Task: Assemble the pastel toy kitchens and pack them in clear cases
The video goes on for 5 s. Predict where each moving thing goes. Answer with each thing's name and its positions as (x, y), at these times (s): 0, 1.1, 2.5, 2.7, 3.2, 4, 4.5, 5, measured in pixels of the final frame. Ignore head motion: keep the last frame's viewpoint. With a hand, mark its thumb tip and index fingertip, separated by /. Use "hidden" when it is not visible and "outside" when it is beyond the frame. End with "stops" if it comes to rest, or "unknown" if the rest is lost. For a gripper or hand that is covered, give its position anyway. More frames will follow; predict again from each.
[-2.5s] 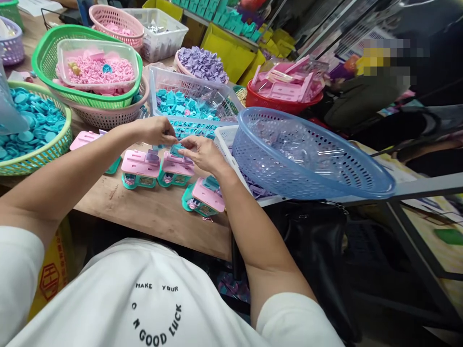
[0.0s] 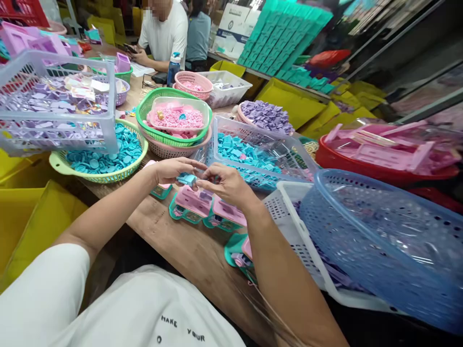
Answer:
teal plastic toy shelf piece: (187, 179) (195, 179) (197, 186) (195, 182) (195, 183) (192, 186) stops
teal plastic toy shelf piece: hidden hidden hidden hidden hidden (171, 158) (155, 162) (155, 163)
left hand: (194, 177)/(207, 173) (191, 182)/(186, 180) (192, 190)/(195, 187) (195, 188)/(192, 186) (196, 190)/(188, 188) (177, 163)/(175, 156) (146, 164)/(154, 161) (147, 164)/(155, 162)
right hand: (194, 182)/(204, 185) (194, 183)/(189, 179) (197, 189)/(197, 190) (197, 188)/(198, 190) (195, 187)/(200, 193) (170, 162)/(172, 158) (159, 166)/(156, 162) (159, 165)/(159, 166)

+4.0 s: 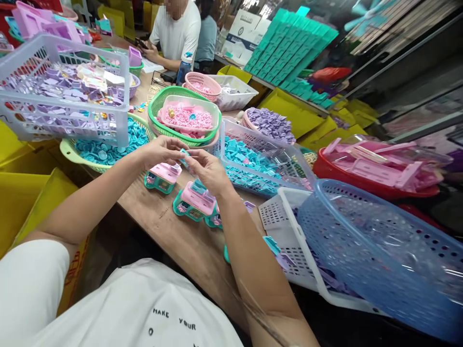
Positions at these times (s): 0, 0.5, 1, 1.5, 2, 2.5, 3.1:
teal plastic toy shelf piece: (184, 155) (165, 158) (164, 159) (168, 153) stops
pink and teal toy kitchen: (253, 254) (253, 254) (253, 254) (253, 254) (306, 275) (293, 257) (267, 235)
left hand: (191, 160)/(188, 154) (156, 159)/(163, 157) (156, 160)/(163, 158) (162, 162)/(177, 144) (257, 254)/(275, 262) (251, 240)/(267, 244) (187, 118)/(189, 122)
right hand: (185, 159)/(184, 156) (168, 163)/(166, 159) (169, 161)/(168, 162) (181, 205)/(173, 194) (257, 274)/(253, 280) (245, 275)/(236, 269) (246, 225)/(242, 219)

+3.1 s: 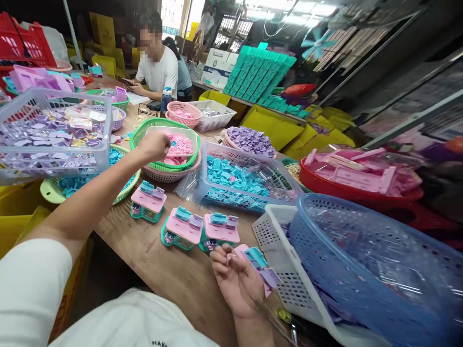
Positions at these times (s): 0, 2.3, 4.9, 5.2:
clear tray of small pink parts: (174, 146) (167, 139) (173, 132) (173, 132)
left hand: (165, 151)/(168, 153) (163, 134)/(164, 135) (162, 162)/(161, 156) (163, 163)/(162, 161)
right hand: (230, 259)/(227, 251) (178, 141)/(172, 131) (178, 154)/(181, 153) unknown

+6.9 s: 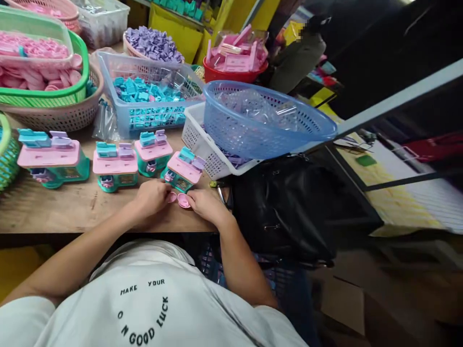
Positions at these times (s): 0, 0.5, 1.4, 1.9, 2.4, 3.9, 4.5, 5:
small pink toy pan: (184, 200) (190, 198) hidden hidden (197, 180) (187, 193) stops
left hand: (172, 195)/(167, 197) (180, 186)/(180, 181) (195, 192)/(188, 191) (204, 200)/(203, 198) (198, 180)/(196, 179) (185, 189)/(188, 192) (185, 193)/(185, 194) (185, 193)/(186, 193)
right hand: (185, 197)/(188, 204) (194, 199)/(190, 199) (207, 200)/(205, 204) (220, 199)/(213, 196) (220, 183)/(213, 180) (195, 193)/(193, 196) stops

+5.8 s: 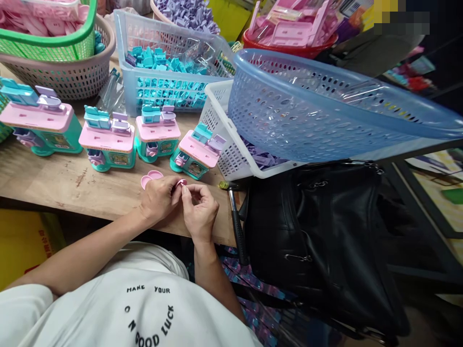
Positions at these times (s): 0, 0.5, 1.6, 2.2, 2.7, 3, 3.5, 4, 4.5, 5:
small pink toy pan: (180, 184) (181, 184) (192, 142) (191, 145) (196, 144) stops
left hand: (179, 183)/(183, 185) (180, 184)/(180, 186) (188, 135)/(194, 131) (184, 149)/(193, 148) (182, 179)/(180, 177) (180, 188)/(180, 187) (185, 183)/(186, 183) (181, 184)/(182, 188) (181, 185)/(182, 188) (182, 186)/(183, 192)
right hand: (185, 187)/(185, 192) (186, 187)/(186, 191) (195, 146)/(193, 150) (193, 149)/(190, 152) (201, 199)/(201, 201) (199, 200)/(200, 205) (194, 191)/(191, 191) (189, 190)/(182, 192) (188, 191)/(184, 196) (188, 194)/(184, 199)

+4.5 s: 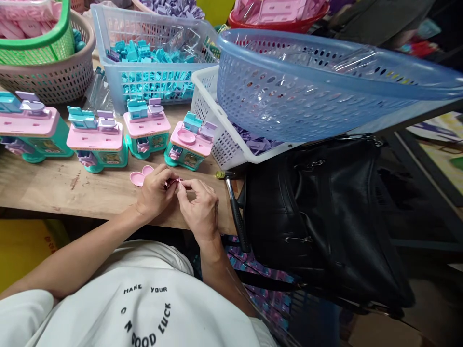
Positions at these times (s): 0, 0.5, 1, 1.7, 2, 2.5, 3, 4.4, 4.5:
small pink toy pan: (175, 182) (177, 184) (169, 180) (136, 131) (133, 129) (138, 127) stops
left hand: (174, 179)/(176, 183) (176, 180)/(178, 186) (171, 178)/(170, 182) (122, 134)/(137, 126) (120, 136)/(134, 129) (128, 144)/(137, 131) (164, 183)/(158, 185) (180, 184)/(172, 194) (180, 185)/(170, 195)
right hand: (181, 184)/(178, 190) (182, 188)/(179, 194) (174, 183)/(173, 185) (139, 128)/(145, 135) (138, 127)/(142, 136) (151, 140)/(141, 136) (187, 208)/(187, 212) (180, 188)/(178, 187) (180, 189)/(176, 189)

